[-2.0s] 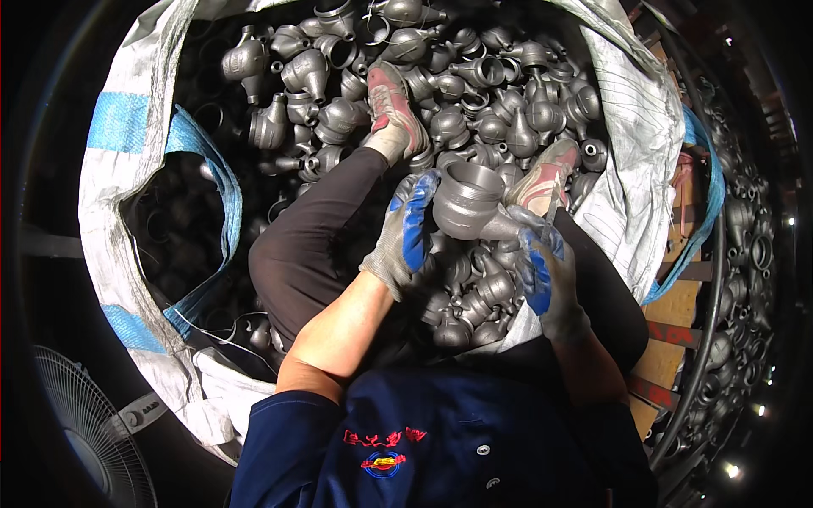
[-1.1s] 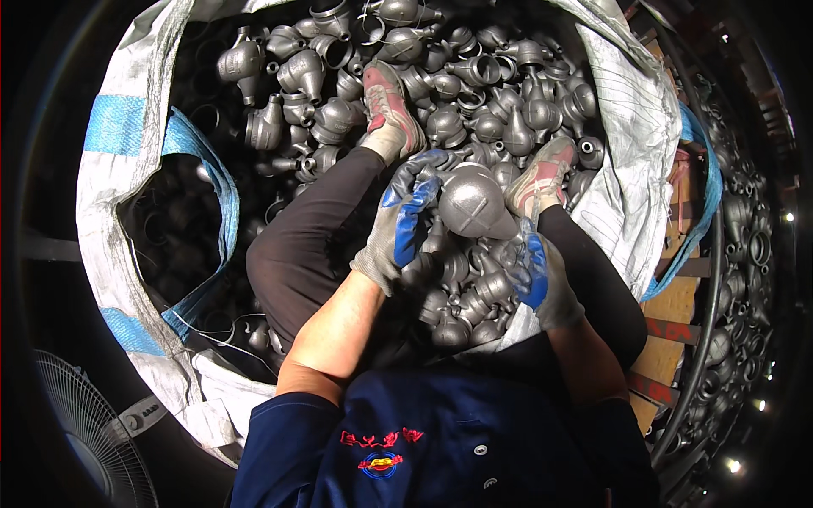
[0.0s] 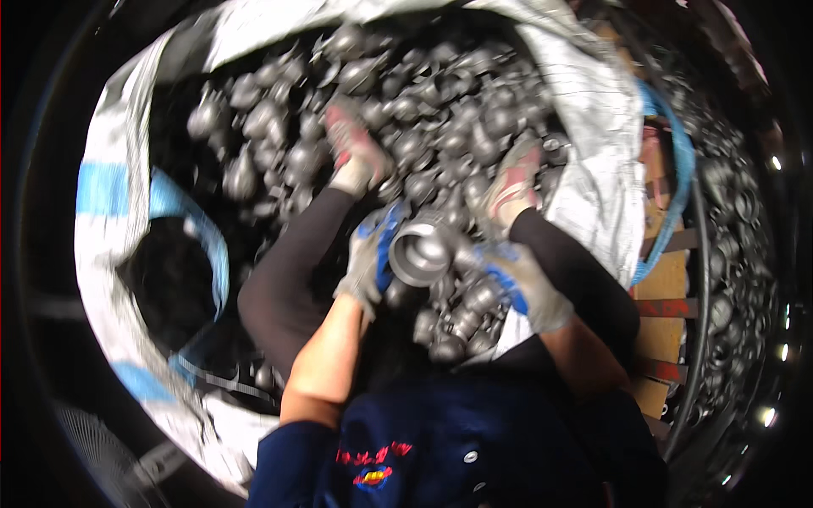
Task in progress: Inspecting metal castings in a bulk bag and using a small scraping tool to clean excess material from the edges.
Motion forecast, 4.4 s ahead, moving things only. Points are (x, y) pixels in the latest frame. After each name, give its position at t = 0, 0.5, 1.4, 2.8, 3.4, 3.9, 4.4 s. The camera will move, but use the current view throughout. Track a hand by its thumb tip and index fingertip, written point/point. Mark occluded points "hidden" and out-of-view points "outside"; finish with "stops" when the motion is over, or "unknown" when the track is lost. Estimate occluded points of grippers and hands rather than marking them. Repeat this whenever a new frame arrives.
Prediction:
grey metal casting: (426, 251) (537, 168) hidden hidden hidden hidden hidden
grey metal casting: (207, 118) (207, 118) (207, 118) (407, 183) (440, 213) (423, 214) (428, 231)
thin metal scraping tool: (484, 226) (586, 185) hidden (483, 210) hidden hidden (536, 195)
left hand: (400, 212)/(409, 218) (421, 210)/(416, 191) (206, 196)/(203, 182) (375, 193)/(386, 175) (389, 194)/(395, 184) (387, 191)/(420, 181) (398, 195)/(436, 193)
right hand: (480, 253)/(471, 257) (569, 227)/(560, 196) (560, 213)/(529, 212) (474, 238)/(460, 229) (492, 241)/(482, 248) (497, 228)/(473, 242) (529, 212)/(498, 221)

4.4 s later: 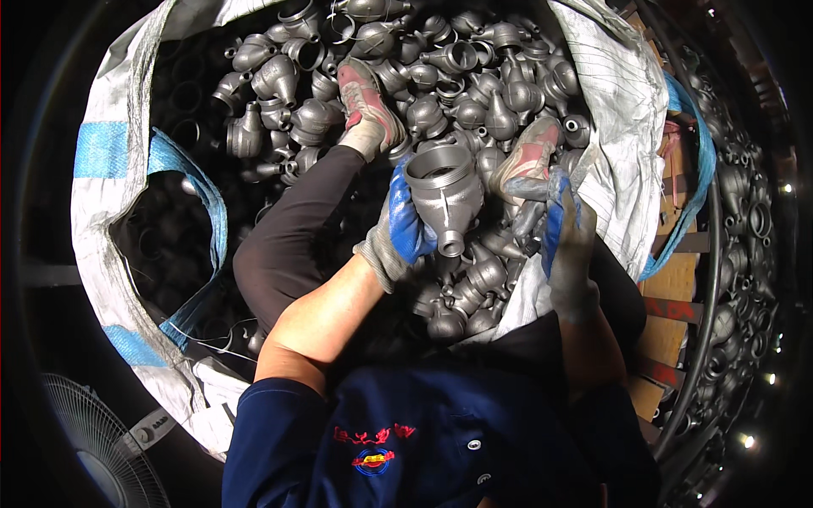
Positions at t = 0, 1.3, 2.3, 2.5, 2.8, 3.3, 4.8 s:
grey metal casting: (445, 193) (455, 203) (554, 424) (517, 443) (516, 452) hidden hidden
thin metal scraping tool: (568, 168) (579, 184) (537, 443) (531, 457) (524, 472) hidden hidden
left hand: (416, 152)/(458, 153) (428, 156)/(474, 166) (379, 135)/(402, 145) unknown
right hand: (559, 185)/(523, 191) (542, 208)/(538, 185) (564, 442)/(569, 431) (528, 453)/(529, 452) (514, 471)/(508, 478) (574, 435)/(566, 422) (486, 179)/(515, 149)

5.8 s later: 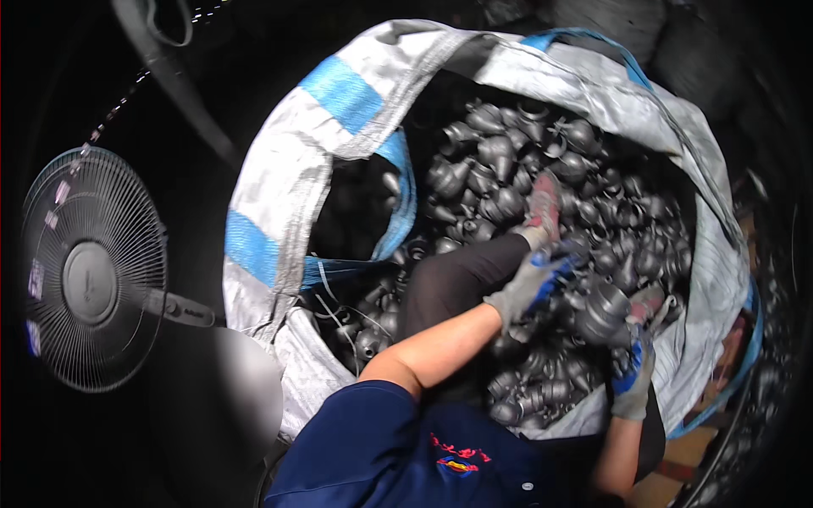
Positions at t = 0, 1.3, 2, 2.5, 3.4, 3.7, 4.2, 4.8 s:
grey metal casting: (600, 312) (570, 305) (584, 296) (586, 303) (575, 310) (570, 315) (570, 307) (593, 308)
thin metal scraping tool: (659, 315) (609, 342) (635, 322) (624, 329) (625, 322) (623, 323) (613, 318) (628, 324)
left hand: (578, 258)/(585, 251) (566, 279)/(584, 288) (561, 269)/(570, 267) (574, 273)/(583, 270) (565, 270)/(572, 273) (564, 279)/(570, 281) (557, 268)/(552, 286) (565, 279)/(567, 291)
right hand: (639, 336)/(633, 326) (578, 347)/(588, 321) (614, 336)/(607, 321) (617, 342)/(604, 337) (615, 334)/(602, 336) (611, 336)/(601, 334) (602, 335)/(592, 329) (618, 339)/(601, 334)

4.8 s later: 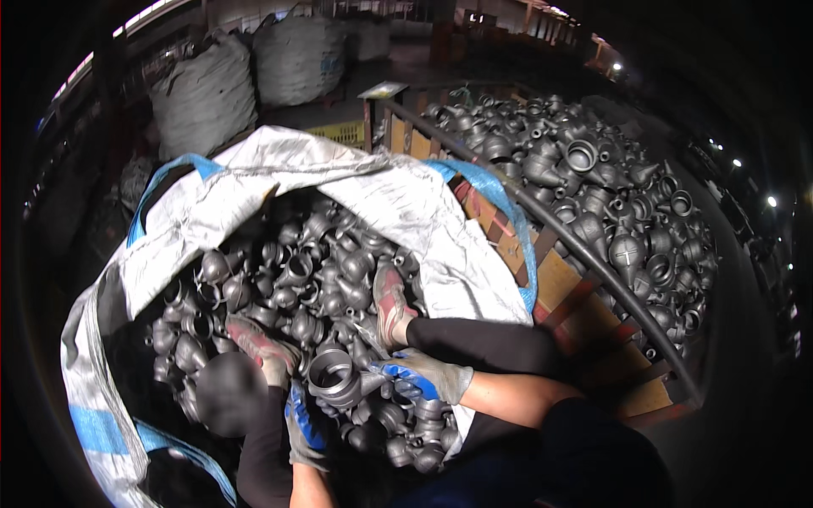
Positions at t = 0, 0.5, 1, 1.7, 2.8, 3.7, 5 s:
grey metal casting: (338, 376) (494, 107) hidden hidden hidden hidden hidden
grey metal casting: (191, 406) (191, 406) (191, 406) (195, 396) (336, 367) (332, 377) (343, 361)
thin metal scraping tool: (373, 345) hidden hidden hidden (375, 345) (375, 355) (384, 332)
left hand: (301, 386)/(316, 387) (325, 407)/(315, 383) (183, 425)/(182, 413) (198, 407)/(190, 404) (288, 383)/(288, 359) (303, 372)/(316, 359) (310, 376)/(296, 354)
right hand: (380, 364)/(371, 374) (522, 118)/(513, 120) (410, 361)/(402, 353) (401, 352)/(394, 360) (382, 374)/(372, 371) (371, 394)/(356, 369) (396, 347)/(387, 358)

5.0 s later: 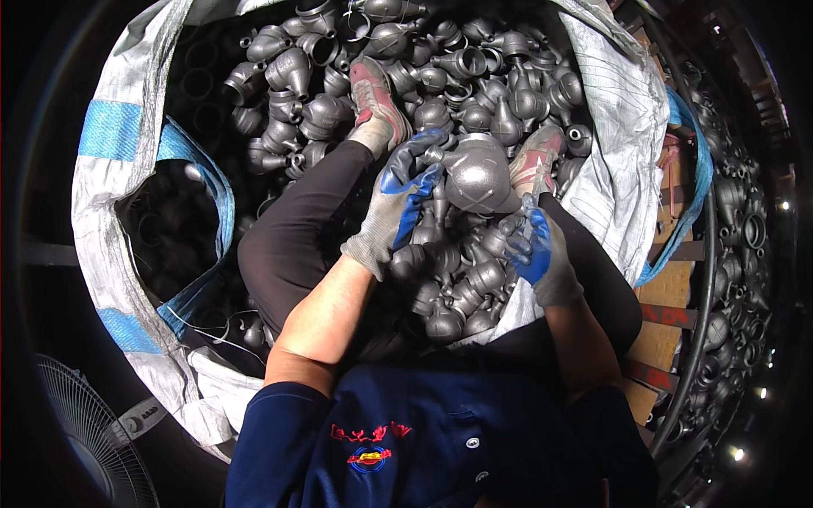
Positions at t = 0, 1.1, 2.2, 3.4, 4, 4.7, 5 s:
grey metal casting: (480, 178) (460, 202) (457, 206) (462, 213) (457, 203) (589, 413) (509, 460)
thin metal scraping tool: (537, 185) (519, 193) (581, 179) (604, 194) (529, 207) hidden hidden
left hand: (444, 166)/(441, 133) (430, 163)/(443, 157) (428, 158)/(449, 157) (428, 158)/(461, 160) (414, 151)/(458, 156) (388, 136)/(424, 150) (382, 151)/(410, 167)
right hand: (535, 208)/(518, 211) (515, 205)/(502, 221) (549, 199)/(527, 201) (567, 212)/(556, 185) (516, 222)/(503, 209) (598, 434)/(605, 415) (515, 464)/(511, 466)

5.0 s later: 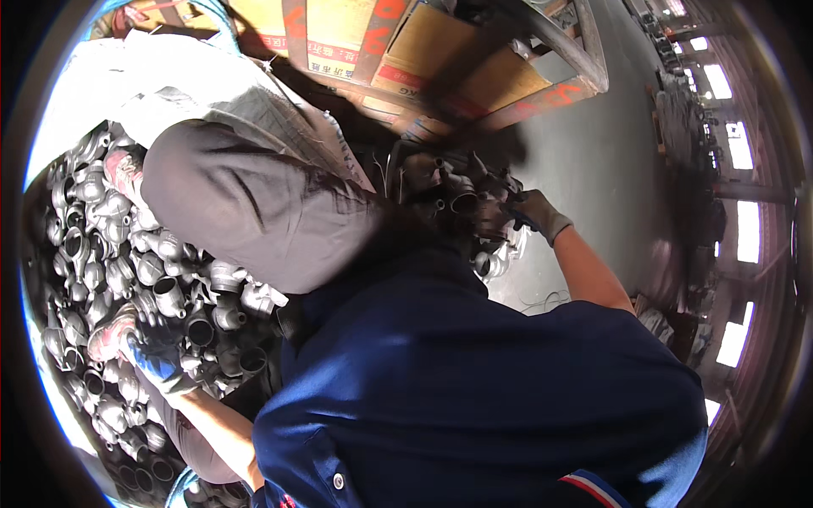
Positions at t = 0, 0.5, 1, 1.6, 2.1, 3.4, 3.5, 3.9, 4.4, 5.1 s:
grey metal casting: (490, 213) (464, 232) hidden hidden hidden hidden hidden hidden hidden hidden
grey metal casting: hidden hidden hidden hidden hidden hidden hidden hidden (208, 414) (147, 438)
blue bulk bag lifting strap: (195, 478) (195, 478) (195, 478) (195, 478) (195, 478) (176, 505) (178, 500) outside stops
left hand: (142, 335)/(150, 308) (135, 348)/(141, 328) (123, 397)/(111, 380) (210, 488)/(207, 485) (157, 434)/(161, 460) (183, 466)/(184, 475) (201, 471)/(202, 488) (189, 434)/(183, 445) (217, 403)/(211, 420) (162, 449)/(161, 448)
right hand: (500, 205)/(503, 208) (468, 221)/(477, 219) (392, 128)/(381, 130) (174, 256)/(174, 263) (205, 255)/(203, 251) (211, 250)/(218, 250) (206, 255)/(214, 253) (192, 277)/(198, 275) (194, 274)/(197, 274) (169, 278)/(175, 280)

